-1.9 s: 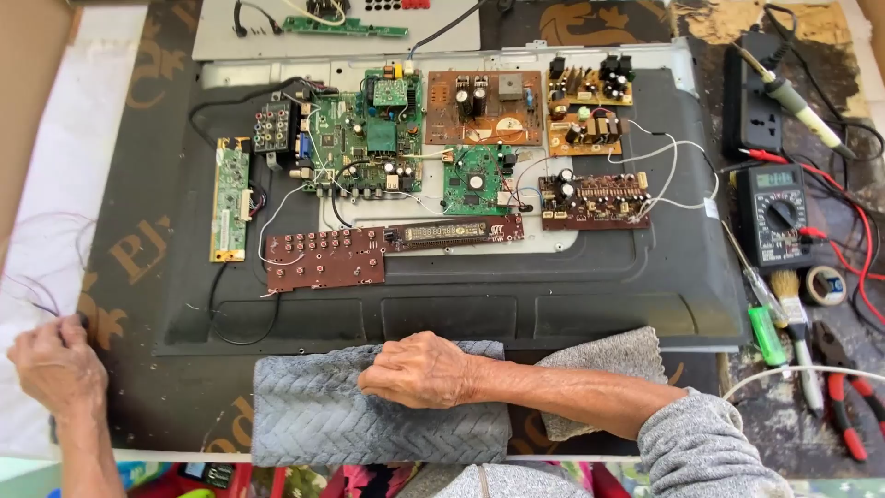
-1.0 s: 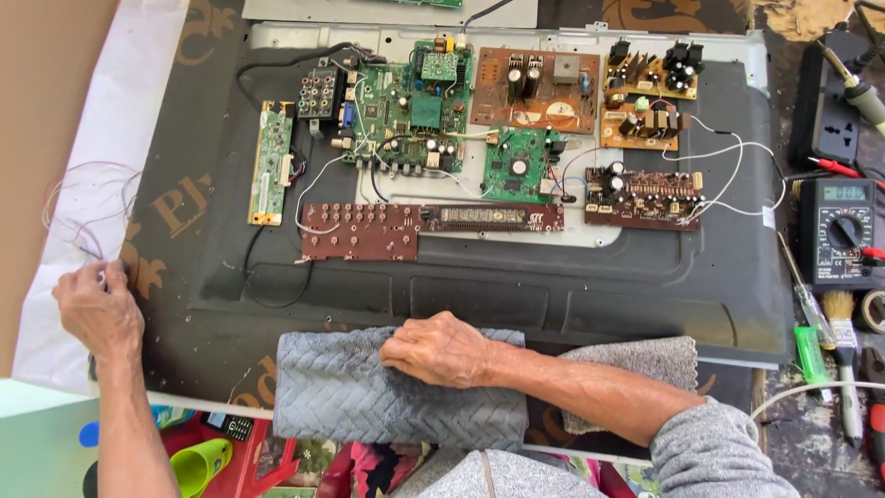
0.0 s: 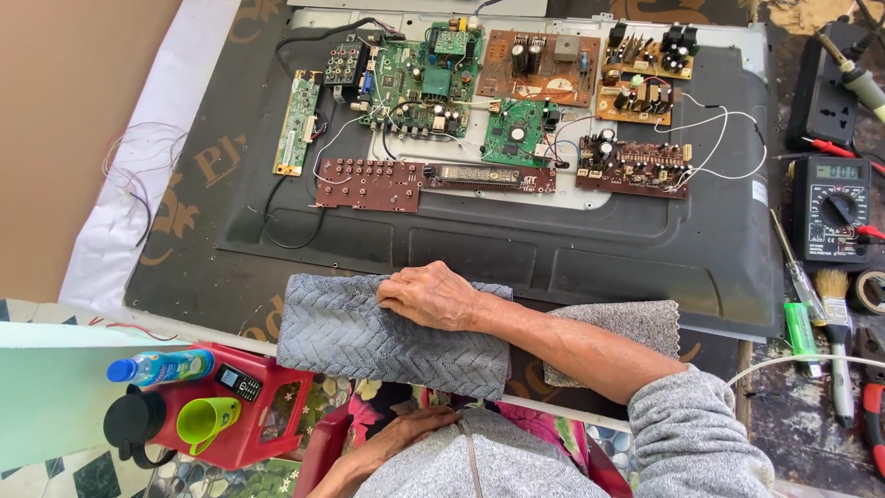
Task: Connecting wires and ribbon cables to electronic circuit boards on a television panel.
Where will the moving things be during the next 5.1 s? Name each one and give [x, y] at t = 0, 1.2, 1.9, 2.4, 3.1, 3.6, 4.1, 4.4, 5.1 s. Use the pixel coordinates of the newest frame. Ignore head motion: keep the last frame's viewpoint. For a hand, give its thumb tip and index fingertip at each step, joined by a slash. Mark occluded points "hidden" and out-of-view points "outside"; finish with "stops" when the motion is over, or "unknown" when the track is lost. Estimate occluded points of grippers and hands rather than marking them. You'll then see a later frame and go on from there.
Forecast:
thin red wire with black tip: [548, 98] [548, 98] [548, 98] [548, 98] [548, 98] [548, 98] [570, 91] [546, 94] [533, 100]
left hand: [434, 428]/[459, 418] [443, 413]/[440, 413] [370, 454]/[368, 456] [405, 278]/[400, 287] [361, 40]/[362, 41] [385, 64]/[377, 51] [382, 75]/[382, 62] [376, 64]/[377, 52] [367, 63]/[374, 56]
right hand: [385, 301]/[387, 300] [388, 299]/[391, 300] [388, 296]/[391, 297] [382, 302]/[392, 300] [380, 299]/[398, 300] [425, 203]/[427, 196] [572, 68]/[576, 67] [544, 80]/[547, 80] [537, 91]/[538, 85]

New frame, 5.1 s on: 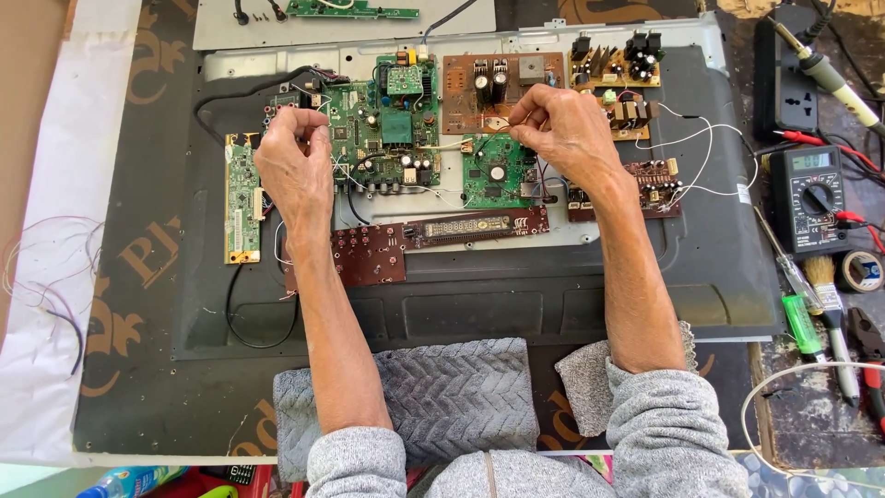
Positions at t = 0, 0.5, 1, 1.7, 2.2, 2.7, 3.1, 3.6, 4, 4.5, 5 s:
thin white wire: [329, 131] [327, 131] [327, 130] [324, 128] [325, 135] [329, 142] [339, 146] [339, 150] [337, 148] [337, 143] [332, 142]
thin red wire with black tip: [503, 131] [496, 136] [490, 138] [482, 144] stops
left hand: [317, 133]/[325, 123] [310, 136]/[323, 122] [308, 135]/[322, 122] [307, 137]/[315, 117] [312, 131]/[316, 125] [334, 154]/[335, 159] [346, 169]/[346, 169] [351, 174]/[342, 179] [349, 172]/[342, 176] [350, 171]/[349, 171] [345, 158]/[343, 156]
right hand: [515, 132]/[516, 127] [509, 140]/[506, 137] [501, 142]/[498, 141] [488, 147]/[488, 141] [485, 145]/[487, 137] [489, 145]/[489, 140] [486, 146]/[487, 138] [489, 144]/[489, 136] [491, 149]/[491, 144] stops

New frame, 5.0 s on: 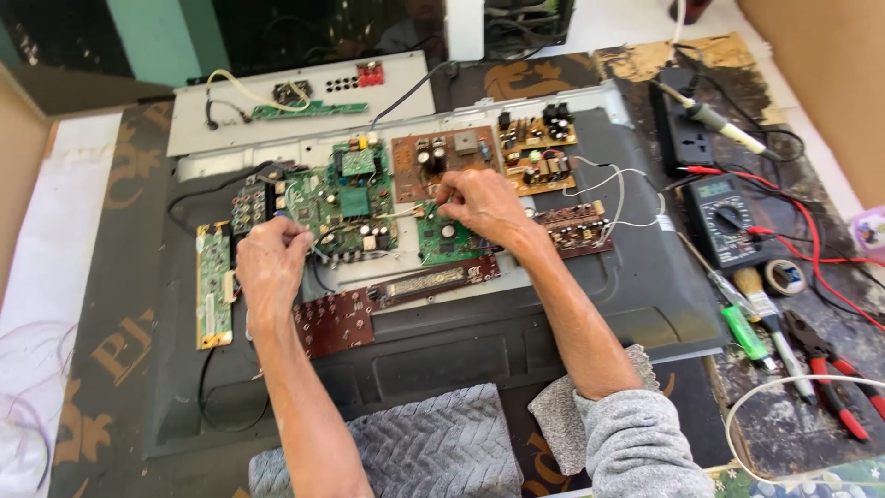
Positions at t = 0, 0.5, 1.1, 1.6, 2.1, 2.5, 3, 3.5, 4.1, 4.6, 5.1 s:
thin white wire: [296, 224] [300, 223] [298, 218] [295, 217] [291, 210] [290, 204] [295, 208] [293, 211] stops
thin red wire with black tip: [434, 206] [439, 203] [444, 200] stops
left hand: [308, 238]/[306, 235] [300, 228]/[300, 229] [301, 223]/[296, 225] [297, 223]/[291, 224] [294, 218]/[280, 211] [294, 213]/[277, 202] [296, 217]/[290, 211] [294, 215]/[290, 216] [293, 218]/[290, 221] [295, 215]/[288, 215] [328, 207]/[329, 202]
right hand: [441, 213]/[439, 208] [444, 207]/[444, 207] [452, 204]/[451, 201] [455, 200]/[452, 199] [459, 199]/[459, 199] [461, 200]/[460, 203] [458, 201]/[463, 204] [457, 201]/[465, 204] [462, 198]/[462, 202] [463, 195]/[461, 200] [459, 198]/[455, 198]

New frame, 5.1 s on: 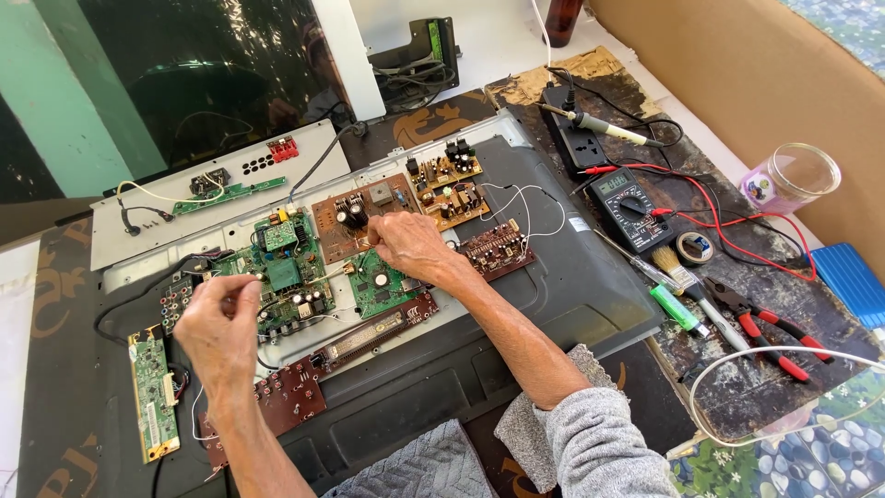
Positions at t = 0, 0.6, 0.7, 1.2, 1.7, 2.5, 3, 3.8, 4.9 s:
left hand: [249, 286]/[249, 281] [353, 286]/[346, 274] [357, 286]/[350, 274] [363, 294]/[359, 283] [374, 304]/[359, 279] [381, 312]/[359, 279] [379, 315]/[358, 280] [372, 315]/[355, 279] [372, 316]/[355, 281]

